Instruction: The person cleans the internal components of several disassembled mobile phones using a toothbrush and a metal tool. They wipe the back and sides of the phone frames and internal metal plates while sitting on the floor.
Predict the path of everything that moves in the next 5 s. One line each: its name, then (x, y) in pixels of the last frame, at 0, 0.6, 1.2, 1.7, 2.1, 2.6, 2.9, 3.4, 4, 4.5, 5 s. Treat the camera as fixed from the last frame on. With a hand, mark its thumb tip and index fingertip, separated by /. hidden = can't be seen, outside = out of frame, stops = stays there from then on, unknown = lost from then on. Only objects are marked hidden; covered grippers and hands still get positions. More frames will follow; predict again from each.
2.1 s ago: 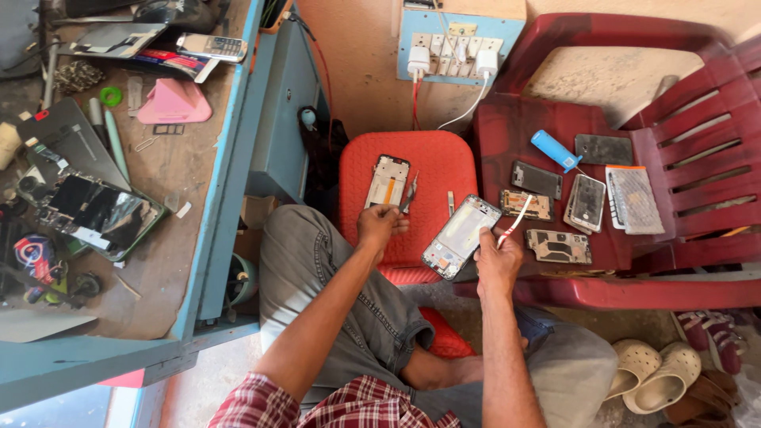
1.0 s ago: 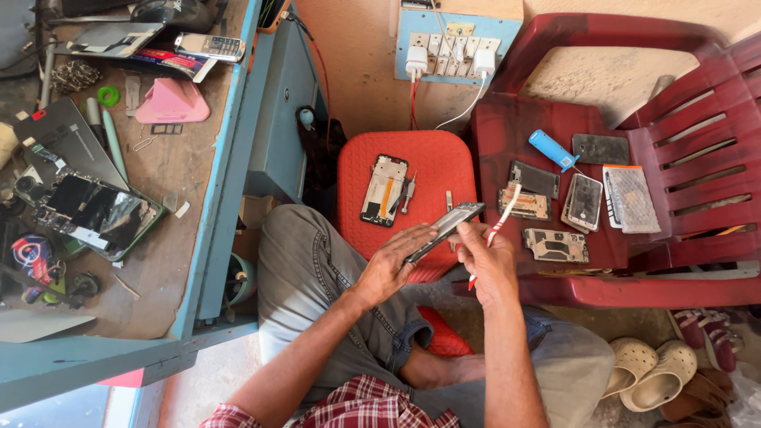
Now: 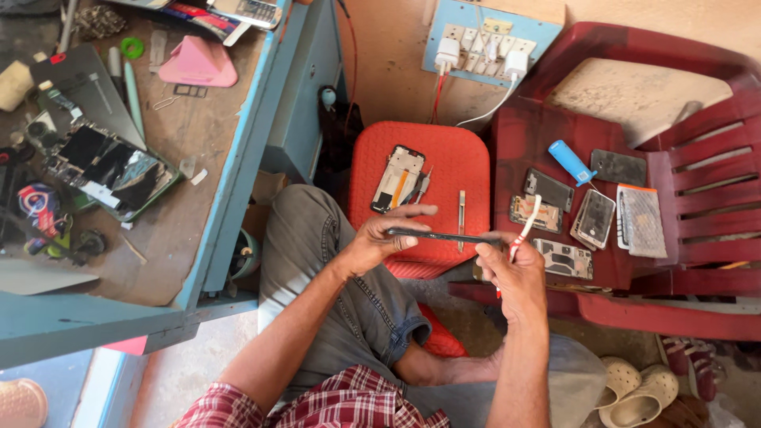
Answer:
phone mid-frame with silver and black sides: (442, 237) (434, 240) (433, 239) (434, 238) (435, 239) (440, 244) (441, 245) (442, 253) (440, 253) (429, 258) (429, 255)
left hand: (414, 243)/(427, 231) (404, 246)/(409, 234) (402, 249)/(406, 235) (405, 243)/(411, 230) (410, 240)/(412, 214) (394, 247)/(425, 233) (392, 248)/(427, 233) (403, 249)/(427, 234) (395, 252)/(431, 234) (407, 244)/(412, 226) (404, 241)/(407, 225)
right hand: (479, 248)/(484, 237) (470, 257)/(475, 242) (468, 261)/(476, 244) (474, 253)/(476, 245) (477, 248)/(477, 252) (477, 246)/(479, 249) (477, 246)/(478, 249) (481, 245)/(485, 255) (479, 245)/(484, 255) (483, 240)/(482, 264) (486, 240)/(480, 258)

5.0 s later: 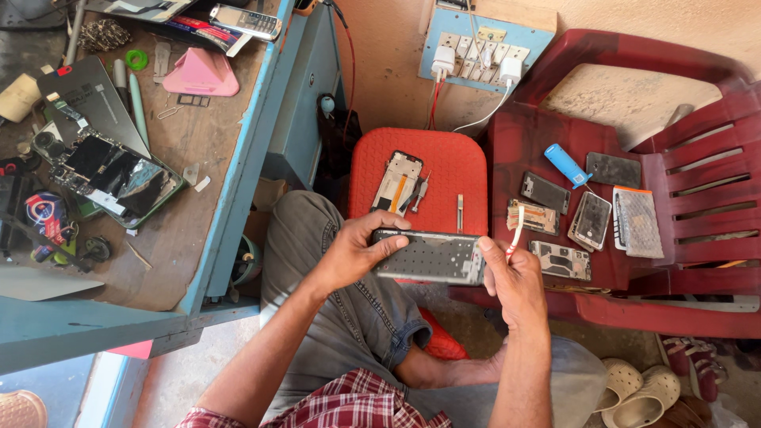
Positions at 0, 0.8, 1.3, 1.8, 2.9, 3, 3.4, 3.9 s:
phone mid-frame with silver and black sides: (429, 257) (436, 235) (435, 233) (431, 235) (423, 249) (423, 245) (432, 238) (432, 237)
red and white toothbrush: (515, 240) (506, 235) (493, 233) (499, 234) (508, 238) stops
left hand: (405, 243)/(407, 227) (402, 244)/(402, 232) (402, 243)/(401, 230) (402, 239)/(398, 225) (397, 232)/(395, 220) (398, 235)/(395, 223) (399, 246)/(400, 236) (384, 246)/(396, 240)
right hand: (485, 242)/(479, 260) (462, 247)/(471, 232) (455, 243)/(468, 231) (472, 240)/(469, 233) (483, 240)/(472, 251) (485, 241)/(474, 245) (468, 245)/(471, 234) (475, 244)/(470, 233)

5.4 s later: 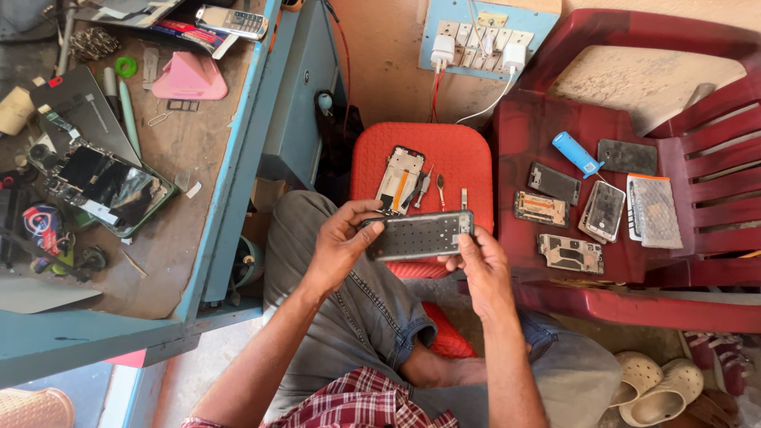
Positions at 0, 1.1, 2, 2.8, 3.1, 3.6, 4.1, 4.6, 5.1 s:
phone mid-frame with silver and black sides: (419, 235) (432, 247) (416, 228) (380, 253) (396, 273) (406, 272) (410, 272) (405, 273) (384, 267)
left hand: (378, 225)/(380, 208) (387, 242)/(390, 231) (369, 223)/(361, 181) (365, 230)/(376, 212) (389, 253)/(397, 238) (395, 249)/(396, 248) (393, 252)/(402, 250) (396, 257)/(401, 251) (372, 251)/(378, 249)
right hand: (462, 237)/(449, 233) (470, 259)/(464, 245) (456, 276)/(450, 259) (436, 274)/(449, 248) (436, 264)/(436, 239) (454, 251)/(441, 238) (463, 247)/(450, 237) (459, 248)/(444, 242) (475, 249)/(481, 240)

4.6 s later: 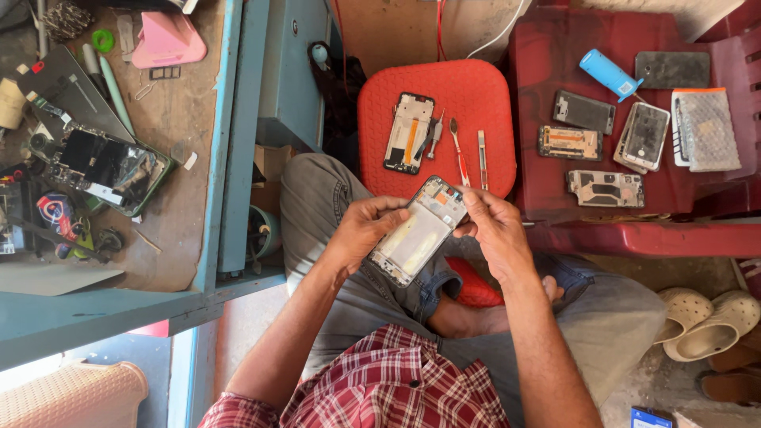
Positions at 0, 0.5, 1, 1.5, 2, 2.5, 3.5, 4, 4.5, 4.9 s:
phone mid-frame with silver and black sides: (417, 229) (396, 226) (400, 226) (407, 221) (410, 216) (422, 208) (415, 211) (427, 221) stops
flat metal blade tool: (483, 159) (483, 159) (480, 163) (483, 170) (514, 182) (482, 244) (520, 234) (506, 239) (493, 236) (517, 233)
left hand: (405, 214)/(412, 207) (382, 211)/(389, 209) (385, 211)/(393, 206) (389, 212)/(393, 207) (391, 210)/(394, 206) (399, 200)/(408, 197) (404, 202)/(416, 198) (421, 217)/(437, 214) (424, 229)/(443, 228) (423, 220)/(441, 215)
right hand: (471, 197)/(455, 192) (493, 197)/(498, 188) (483, 185)/(498, 170) (486, 189)/(496, 182) (495, 193)/(495, 194) (450, 238)/(452, 216) (493, 224)/(479, 210) (475, 229)/(472, 208) (460, 229)/(455, 210) (491, 223)/(481, 206)

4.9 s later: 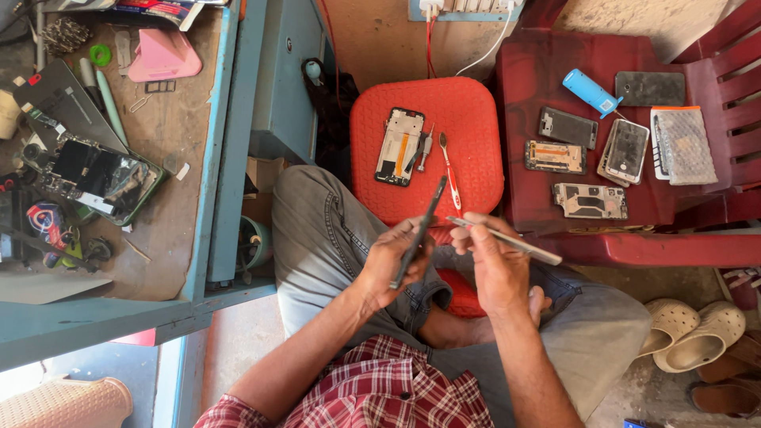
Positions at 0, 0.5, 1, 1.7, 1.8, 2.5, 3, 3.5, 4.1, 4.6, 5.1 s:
phone mid-frame with silver and black sides: (419, 232) (426, 243) (450, 217) (443, 212) (443, 215) (442, 218) (443, 218) (440, 218) (440, 219) (440, 219) (442, 212)
flat metal blade tool: (505, 240) (507, 254) (448, 272) (490, 234) (492, 231) (496, 219) (492, 218) (485, 217) (483, 221) (480, 223) (447, 231)
left hand: (416, 229)/(434, 225) (415, 227)/(430, 221) (409, 203)/(435, 211) (419, 221)/(426, 207) (421, 223)/(426, 211) (426, 223)/(428, 212) stops
right hand: (483, 232)/(472, 216) (476, 228)/(470, 209) (440, 248)/(434, 233) (470, 216)/(463, 210) (476, 212)/(467, 204) (481, 205)/(482, 195) (478, 204)/(479, 193) (474, 205)/(476, 194) (471, 206)/(471, 197) (462, 209)/(461, 200) (436, 219)/(435, 208)

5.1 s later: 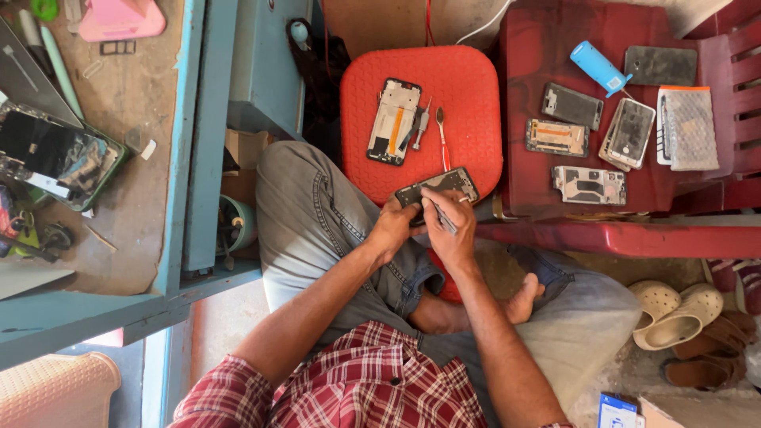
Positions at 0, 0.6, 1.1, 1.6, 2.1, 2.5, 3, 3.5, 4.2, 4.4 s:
flat metal blade tool: (441, 215) (451, 212) (434, 217) (483, 206) (478, 207) (487, 203) (487, 205) (482, 206) (477, 209) (483, 204)
right hand: (430, 201)/(429, 190) (433, 196)/(432, 186) (418, 203)/(417, 191) (469, 188)/(470, 178) (466, 192)/(468, 181) (476, 189)/(478, 179) (476, 190)/(480, 180) (471, 192)/(473, 182) stops

